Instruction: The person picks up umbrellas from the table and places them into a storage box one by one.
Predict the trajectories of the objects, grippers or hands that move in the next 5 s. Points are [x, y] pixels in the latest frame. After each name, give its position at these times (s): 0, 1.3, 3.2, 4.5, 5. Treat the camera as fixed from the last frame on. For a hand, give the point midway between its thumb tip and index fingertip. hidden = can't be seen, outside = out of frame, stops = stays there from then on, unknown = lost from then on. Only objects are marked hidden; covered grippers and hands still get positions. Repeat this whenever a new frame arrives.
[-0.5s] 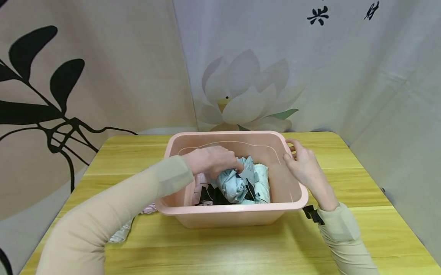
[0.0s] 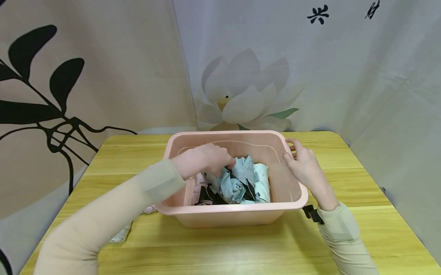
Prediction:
white folded umbrella: [122, 233] [122, 233] [130, 206] [128, 207] [127, 204]
left hand: [220, 170] [169, 138] [129, 193] [129, 191] [130, 186]

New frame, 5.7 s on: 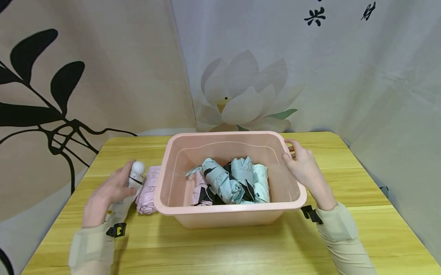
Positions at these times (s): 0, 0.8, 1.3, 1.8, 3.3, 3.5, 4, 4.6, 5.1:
white folded umbrella: [127, 195] [138, 172] [143, 159] [148, 149] [181, 141] [188, 141] [205, 145] [220, 152] [229, 159]
left hand: [133, 174] [140, 159] [142, 153] [151, 149] [193, 149] [202, 153] [217, 157] [234, 163] [241, 173]

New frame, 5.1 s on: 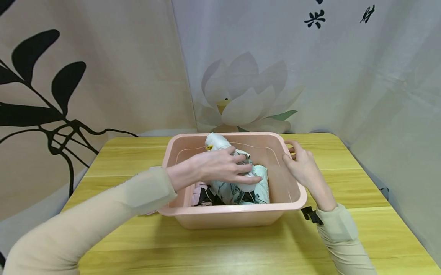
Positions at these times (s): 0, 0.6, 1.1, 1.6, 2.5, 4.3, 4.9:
white folded umbrella: [229, 160] [236, 172] [236, 176] stops
pink folded umbrella: [148, 200] [148, 200] [148, 200] [148, 200] [148, 200] [148, 200] [152, 191]
left hand: [242, 174] [246, 184] [237, 182] [226, 168] [168, 141] [153, 184] [153, 180]

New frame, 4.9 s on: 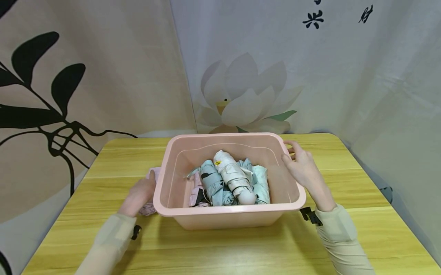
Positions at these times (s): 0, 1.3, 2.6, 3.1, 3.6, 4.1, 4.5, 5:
pink folded umbrella: [150, 191] [149, 189] [148, 180] [146, 175] [144, 169] [142, 162] [141, 157] [140, 150]
left hand: [152, 181] [153, 178] [148, 170] [145, 165] [141, 161] [138, 155] [138, 150] [137, 143]

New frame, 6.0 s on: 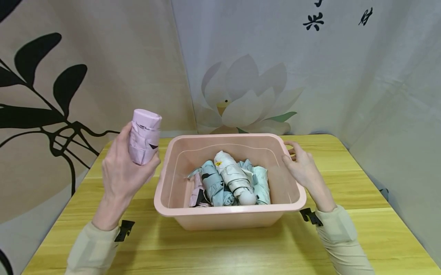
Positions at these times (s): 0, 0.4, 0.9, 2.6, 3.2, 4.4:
pink folded umbrella: [144, 142] [150, 141] [164, 147] [213, 170] [218, 178] [216, 183]
left hand: [140, 138] [145, 141] [159, 147] [211, 176] [215, 180] [211, 174]

